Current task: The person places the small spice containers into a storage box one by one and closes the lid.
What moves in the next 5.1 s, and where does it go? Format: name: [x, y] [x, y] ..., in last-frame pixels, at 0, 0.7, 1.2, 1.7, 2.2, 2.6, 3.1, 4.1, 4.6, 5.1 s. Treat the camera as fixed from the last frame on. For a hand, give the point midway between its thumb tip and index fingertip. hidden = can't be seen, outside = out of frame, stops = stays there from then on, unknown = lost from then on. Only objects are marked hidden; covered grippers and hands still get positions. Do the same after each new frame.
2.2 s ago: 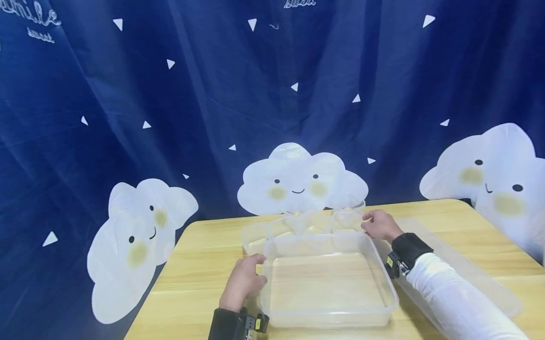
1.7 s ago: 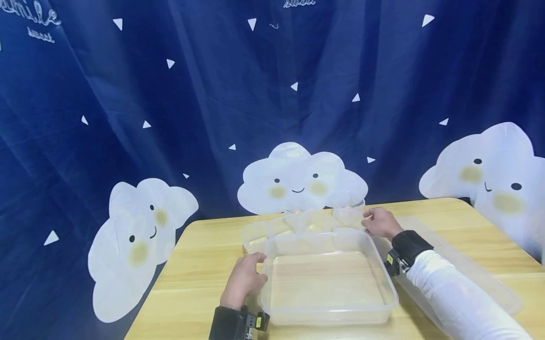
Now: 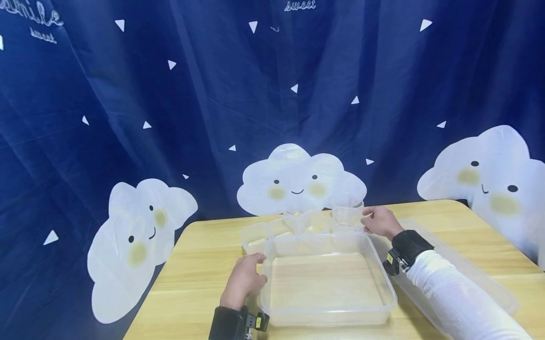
small clear square container: [347, 224] [348, 224] [349, 222] [349, 220] [350, 220] [350, 220] [351, 219] [350, 216] [351, 214] [354, 212]
right hand: [362, 219] [364, 217] [364, 217] [367, 215] [368, 215] [368, 216] [368, 215] [369, 210] [371, 208] [374, 205]

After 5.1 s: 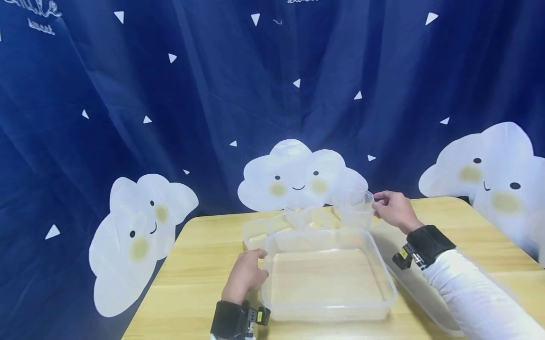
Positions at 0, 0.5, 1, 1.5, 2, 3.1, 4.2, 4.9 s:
small clear square container: [355, 209] [355, 208] [355, 207] [355, 210] [352, 213] [352, 225] [359, 239] [361, 243]
right hand: [376, 202] [376, 201] [377, 201] [376, 202] [373, 205] [372, 216] [379, 232] [378, 240]

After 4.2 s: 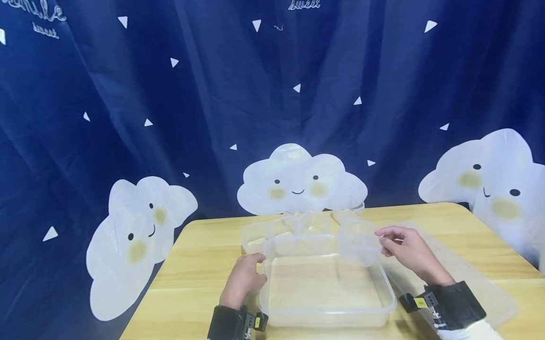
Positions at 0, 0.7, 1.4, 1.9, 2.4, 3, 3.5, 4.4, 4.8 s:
small clear square container: [359, 244] [360, 247] [357, 250] [356, 255] [354, 257] stops
right hand: [378, 237] [378, 245] [374, 248] [371, 250] [368, 252] [364, 259] [364, 267] [366, 266] [365, 258]

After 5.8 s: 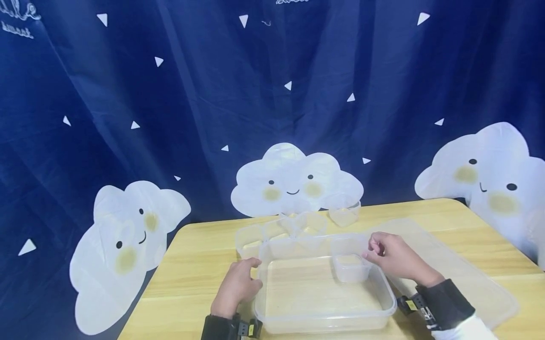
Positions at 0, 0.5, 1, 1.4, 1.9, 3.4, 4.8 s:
right hand: [370, 256] [390, 245] [403, 253] [380, 225] [371, 207] [364, 202] [359, 209]

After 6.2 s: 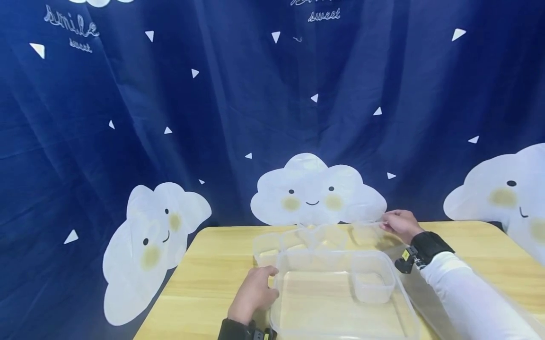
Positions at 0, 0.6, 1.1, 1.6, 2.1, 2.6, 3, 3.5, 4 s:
small clear square container: [367, 226] [367, 223] [368, 221] [372, 221] [374, 222] [376, 225] [374, 227] [377, 229] [380, 231]
right hand: [383, 219] [385, 218] [387, 217] [390, 220] [392, 221] [394, 224] [395, 224] [397, 227] [401, 225]

